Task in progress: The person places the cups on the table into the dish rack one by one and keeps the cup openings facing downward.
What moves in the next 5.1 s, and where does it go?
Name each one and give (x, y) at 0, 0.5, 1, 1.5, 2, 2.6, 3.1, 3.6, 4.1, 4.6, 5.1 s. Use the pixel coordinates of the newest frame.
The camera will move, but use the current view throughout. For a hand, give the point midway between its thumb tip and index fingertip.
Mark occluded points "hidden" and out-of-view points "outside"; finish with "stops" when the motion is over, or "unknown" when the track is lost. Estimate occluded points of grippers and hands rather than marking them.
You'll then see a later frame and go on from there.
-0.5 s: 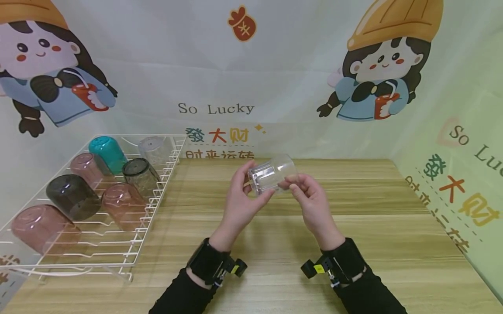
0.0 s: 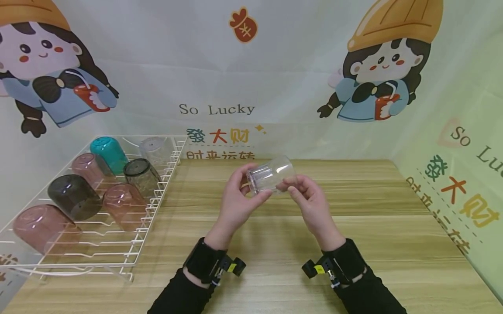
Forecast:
clear plastic cup: (270, 175) (271, 179) (268, 180) (260, 184) (250, 183) (233, 180) (211, 178) (188, 181) (159, 186) (130, 193) (115, 203)
left hand: (257, 176) (257, 179) (252, 178) (245, 181) (237, 181) (219, 179) (199, 172) (179, 172) (153, 177) (126, 183) (113, 191)
right hand: (278, 183) (283, 179) (285, 182) (284, 184) (285, 190) (287, 196) (289, 198) (291, 199) (293, 200) (295, 201) unknown

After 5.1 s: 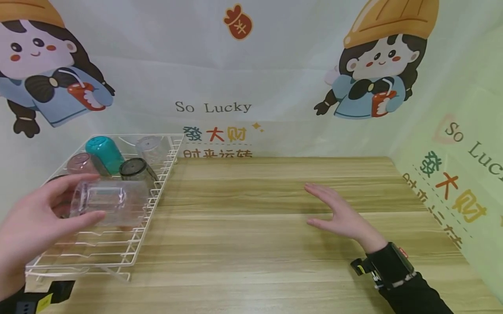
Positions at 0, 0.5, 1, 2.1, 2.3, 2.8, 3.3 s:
clear plastic cup: (109, 202) (93, 215) (89, 226) (91, 230) (94, 230) (103, 234) (106, 236)
left hand: (107, 191) (95, 201) (95, 211) (101, 220) (103, 220) (107, 223) (116, 227)

